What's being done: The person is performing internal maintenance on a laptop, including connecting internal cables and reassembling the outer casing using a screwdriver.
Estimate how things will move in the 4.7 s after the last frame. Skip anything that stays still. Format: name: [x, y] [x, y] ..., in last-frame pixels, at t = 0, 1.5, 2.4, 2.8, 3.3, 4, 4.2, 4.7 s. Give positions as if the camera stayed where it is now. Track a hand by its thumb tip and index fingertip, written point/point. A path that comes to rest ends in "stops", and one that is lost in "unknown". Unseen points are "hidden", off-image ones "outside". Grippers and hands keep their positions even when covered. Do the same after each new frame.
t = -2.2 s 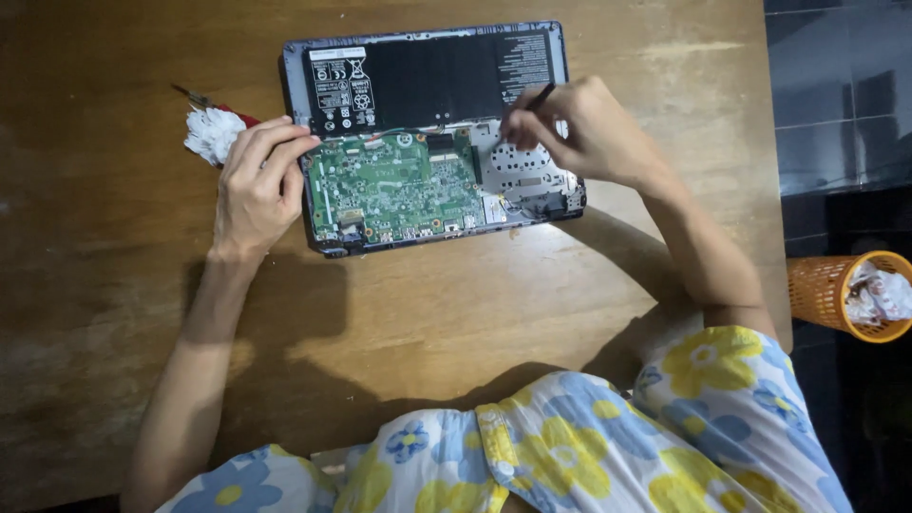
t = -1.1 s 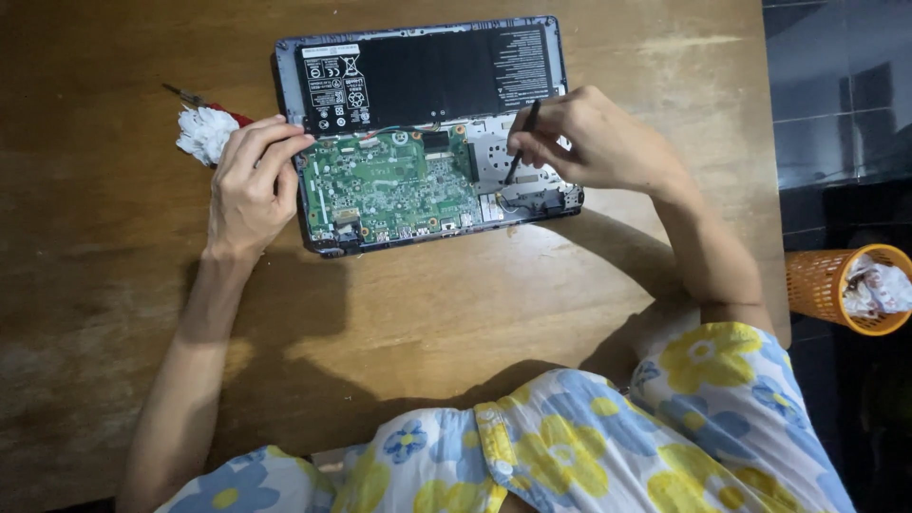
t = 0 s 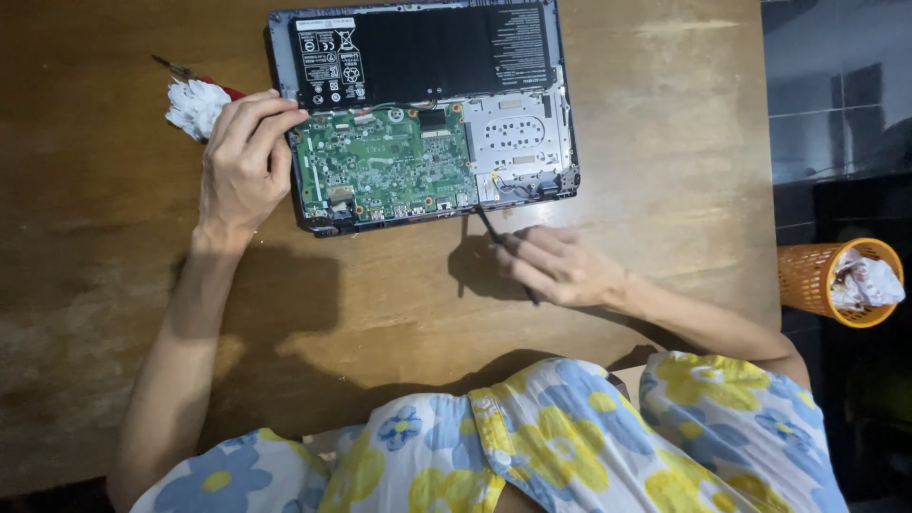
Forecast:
thin black brush: [507, 254] [455, 267] [425, 275] [486, 198] [530, 141] [566, 92] [536, 97] [553, 96]
right hand: [510, 255]/[497, 254] [453, 270]/[445, 267] [432, 271]/[414, 269] [470, 233]/[473, 243] [526, 136]/[512, 149] [557, 75]/[566, 104] [535, 90]/[521, 101] [546, 79]/[564, 113]

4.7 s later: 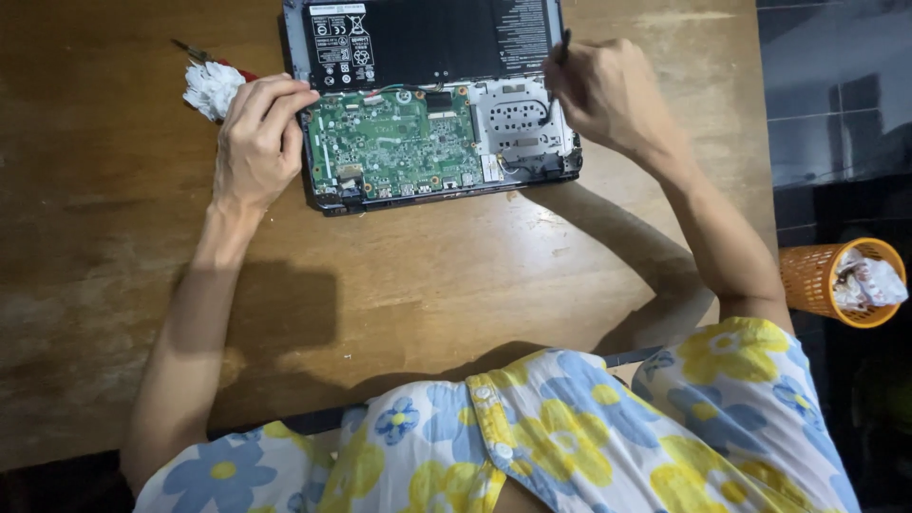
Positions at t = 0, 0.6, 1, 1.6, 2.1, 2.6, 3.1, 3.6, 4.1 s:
thin black brush: [556, 77] [540, 71] [502, 110] [424, 127] [384, 133] [349, 123] [327, 88] [301, 91] [300, 139]
left hand: [286, 109]/[310, 94] [287, 111]/[309, 93] [285, 111]/[308, 95] [282, 111]/[308, 95] [285, 112]/[308, 95] [285, 113]/[310, 94] [281, 114]/[301, 93] [293, 112]/[290, 89] [292, 112]/[306, 95]
right hand: [549, 60]/[566, 94] [540, 63]/[526, 71] [491, 103]/[489, 121] [414, 125]/[418, 147] [371, 130]/[378, 147] [335, 122]/[346, 144] [314, 101]/[314, 108] [284, 114]/[292, 120] [286, 159]/[317, 170]

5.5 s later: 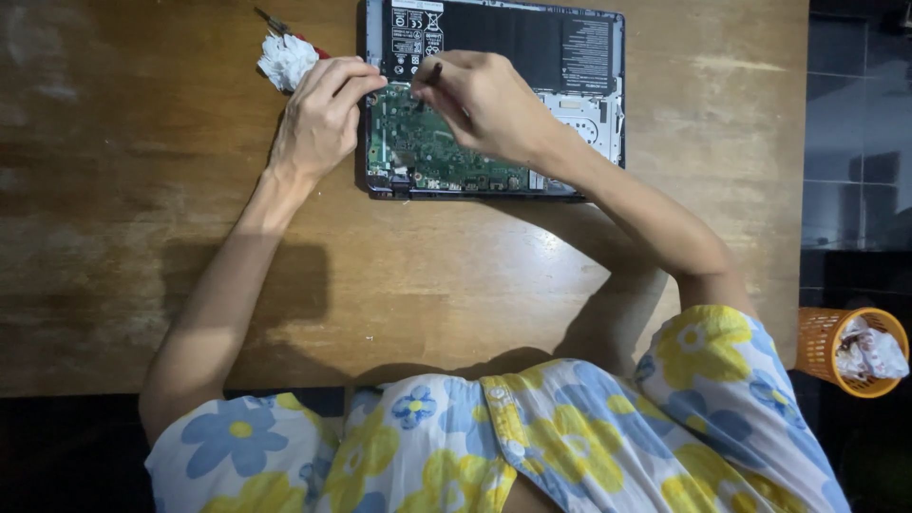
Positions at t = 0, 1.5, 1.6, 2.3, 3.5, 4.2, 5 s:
thin black brush: [430, 83] outside outside [283, 80] [339, 88] stops
opened laptop with exposed motherboard: [494, 100] [494, 100] [494, 100] [494, 100] [497, 102] [491, 103] [494, 162]
crumpled white tissue: [286, 61] [286, 61] [286, 61] [244, 38] [249, 54] stops
left hand: [347, 95]/[380, 79] [336, 94]/[367, 74] [325, 89]/[349, 66] [252, 92]/[262, 47] [371, 95]/[365, 80] [360, 66]/[351, 60] [344, 129]/[336, 120]
right hand: [423, 90]/[425, 95] outside outside [314, 121]/[305, 114] [630, 77]/[618, 72] [632, 75]/[616, 75] [619, 9]/[619, 11]

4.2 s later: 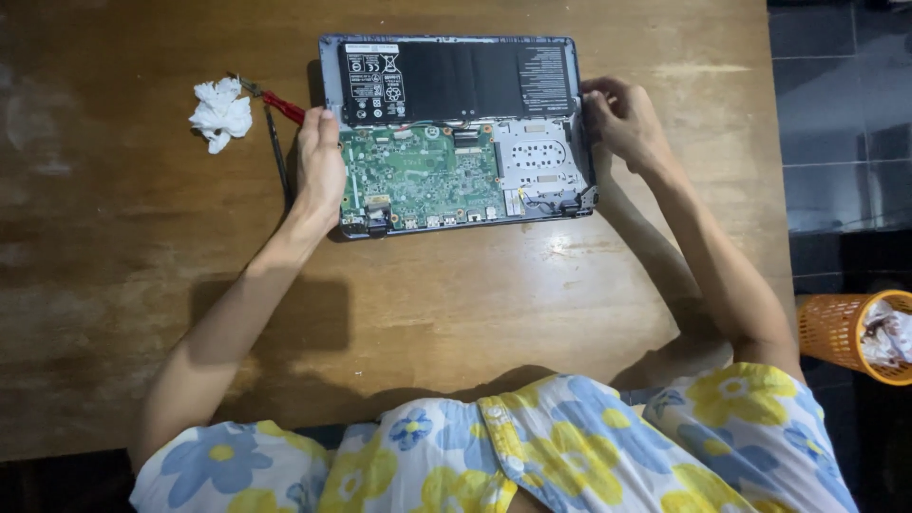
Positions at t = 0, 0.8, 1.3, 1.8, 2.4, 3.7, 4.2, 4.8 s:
thin black brush: [279, 160] [279, 160] [279, 160] [279, 160] [279, 160] [265, 176] [285, 215] [355, 114]
opened laptop with exposed motherboard: [456, 134] [466, 191] [467, 205] [465, 167] [343, 171] [328, 185] stops
laptop bottom cover with copper lining: hidden [448, 68] [465, 33] [475, 81] [485, 126] [488, 129] [477, 137] [477, 137]
left hand: [323, 114]/[318, 106] [314, 175]/[310, 164] [327, 178]/[321, 171] [330, 141]/[329, 135] [320, 107]/[360, 116] [298, 165]/[254, 149] [294, 196]/[291, 215] [337, 73]/[344, 68]
right hand: [592, 91]/[578, 91] [573, 27]/[573, 30] outside/[604, 1] unknown

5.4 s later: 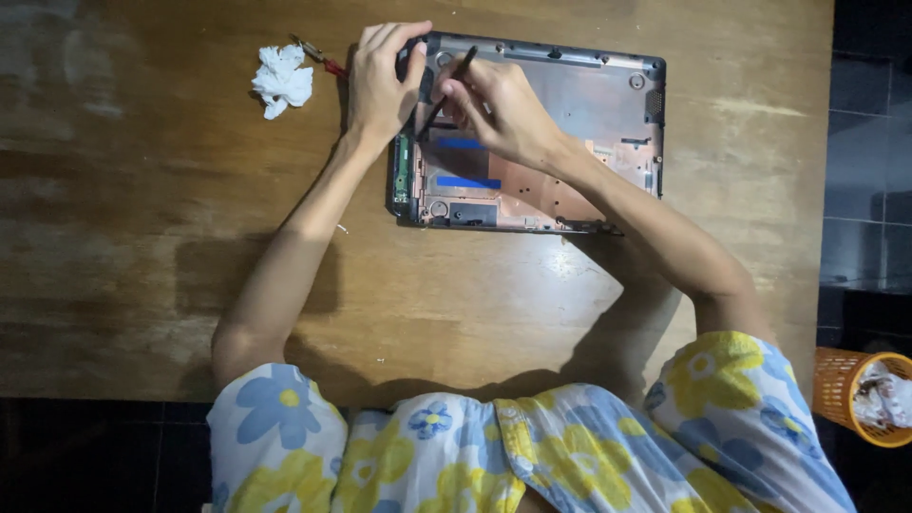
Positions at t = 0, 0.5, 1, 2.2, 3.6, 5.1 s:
thin black brush: [446, 94] [421, 83] [375, 84] [439, 49] [483, 17] [464, 0]
left hand: [418, 44]/[429, 27] [417, 47]/[427, 29] [419, 43]/[430, 28] [416, 39]/[427, 25] [400, 44]/[419, 8] [382, 62]/[417, 10]
right hand: [442, 86]/[443, 97] [422, 89]/[432, 105] [380, 102]/[396, 108] [431, 58]/[443, 73] [457, 26]/[460, 42] [447, 6]/[446, 21]

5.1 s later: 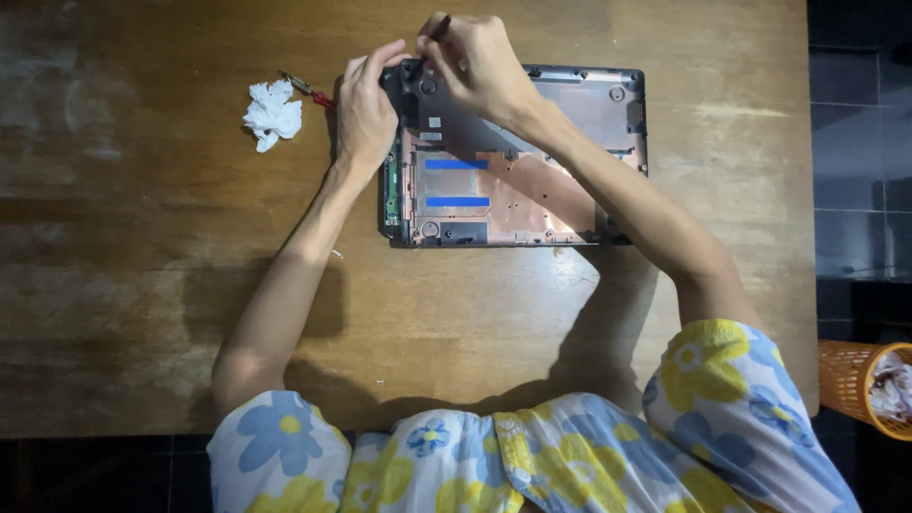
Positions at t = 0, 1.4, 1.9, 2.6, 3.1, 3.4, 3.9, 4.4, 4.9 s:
thin black brush: [432, 43] [445, 40] [439, 44] [447, 55] [470, 44] [487, 46] [501, 47] [517, 38] [539, 43]
left hand: [368, 92]/[398, 42] [391, 72]/[402, 46] [394, 78]/[407, 57] [400, 73]/[408, 58] stops
right hand: [424, 40]/[425, 53] [439, 30]/[446, 48] [430, 40]/[436, 55] [442, 49]/[448, 56] [459, 43]/[458, 50] [484, 40]/[486, 58] [495, 34]/[503, 56] [514, 27]/[518, 47] [538, 35]/[538, 51]

